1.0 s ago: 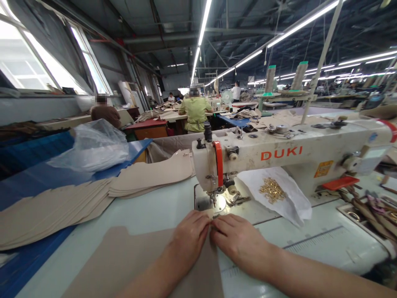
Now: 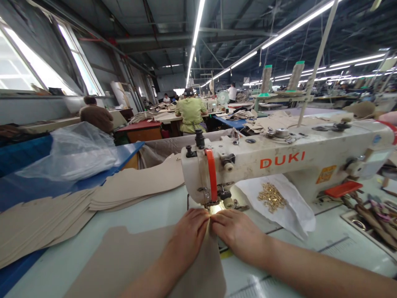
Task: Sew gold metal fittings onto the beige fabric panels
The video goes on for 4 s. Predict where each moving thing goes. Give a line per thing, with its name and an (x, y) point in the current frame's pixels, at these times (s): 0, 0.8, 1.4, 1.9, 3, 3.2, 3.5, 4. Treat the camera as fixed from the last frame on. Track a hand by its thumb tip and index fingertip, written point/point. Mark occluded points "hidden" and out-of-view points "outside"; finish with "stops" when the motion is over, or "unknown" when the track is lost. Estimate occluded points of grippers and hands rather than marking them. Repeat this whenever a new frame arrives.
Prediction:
beige fabric panel: (149, 263) (148, 263) (146, 269) (144, 269) (147, 266) (136, 276) outside (95, 235)
left hand: (206, 220)/(213, 219) (205, 220)/(212, 218) (204, 226)/(209, 216) (206, 230)/(212, 221) (208, 223)/(212, 215) (201, 233)/(207, 223) (189, 258)/(197, 233) outside/(59, 256)
right hand: (213, 236)/(212, 233) (213, 235)/(212, 232) (213, 246)/(214, 244) (213, 245)/(215, 244) (215, 239)/(213, 237) (210, 252)/(211, 251) (203, 271)/(202, 271) (202, 272)/(193, 260)

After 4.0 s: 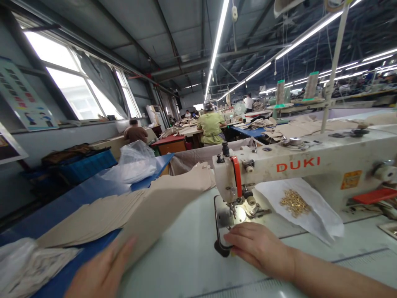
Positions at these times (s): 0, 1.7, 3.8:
beige fabric panel: (155, 217) (176, 187) (176, 187)
beige fabric panel: (90, 219) (87, 209) (176, 284)
left hand: (127, 250)/(139, 225) (73, 211)/(76, 215) outside

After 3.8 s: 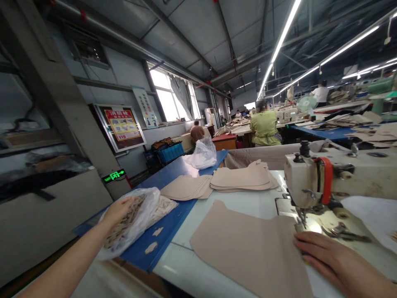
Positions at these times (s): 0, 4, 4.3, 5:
beige fabric panel: (251, 248) (276, 221) (277, 222) (248, 218)
small gold metal ring: hidden hidden outside (318, 227)
left hand: (134, 196)/(137, 200) (290, 215)/(293, 216) (291, 215)/(293, 216) (299, 224)/(303, 230)
right hand: (306, 257)/(293, 245) (393, 222)/outside outside (322, 227)/(320, 226)

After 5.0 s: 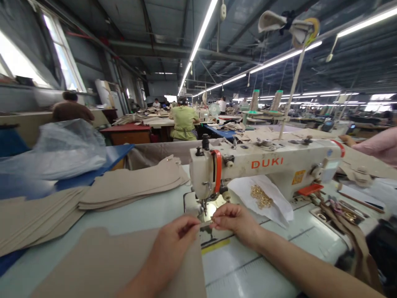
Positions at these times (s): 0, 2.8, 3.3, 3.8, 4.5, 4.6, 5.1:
beige fabric panel: (124, 265) hidden hidden (159, 236) (122, 270) stops
small gold metal ring: (212, 223) hidden hidden (202, 228) stops

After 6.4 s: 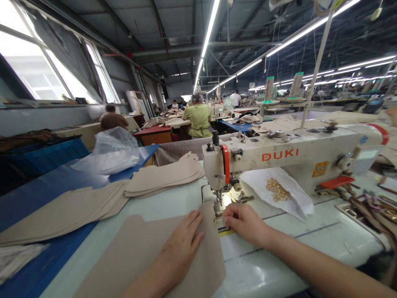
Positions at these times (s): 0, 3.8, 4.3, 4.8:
beige fabric panel: (152, 255) hidden hidden (167, 250)
small beige fabric tab: (220, 217) hidden hidden (213, 209)

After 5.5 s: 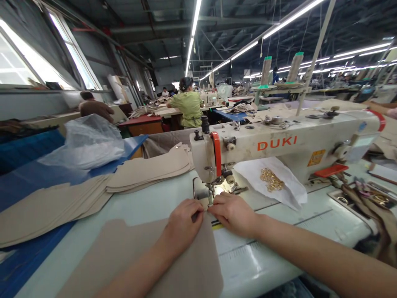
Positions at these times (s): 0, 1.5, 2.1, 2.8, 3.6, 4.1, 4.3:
beige fabric panel: (144, 258) (145, 251) (146, 249) (145, 251) (152, 242) (162, 226) (163, 224)
small beige fabric tab: (205, 209) (206, 211) (206, 211) (206, 209) (210, 202) (212, 193) (213, 193)
left hand: (199, 211)/(204, 215) (202, 210)/(206, 215) (202, 210)/(206, 216) (203, 210)/(207, 216) (208, 206)/(214, 208) (211, 196)/(216, 197) (209, 195)/(215, 196)
right hand: (213, 213)/(209, 215) (209, 231)/(211, 232) (209, 230)/(211, 231) (209, 226)/(210, 226) (214, 219)/(215, 218) (218, 209)/(217, 208) (218, 209)/(216, 207)

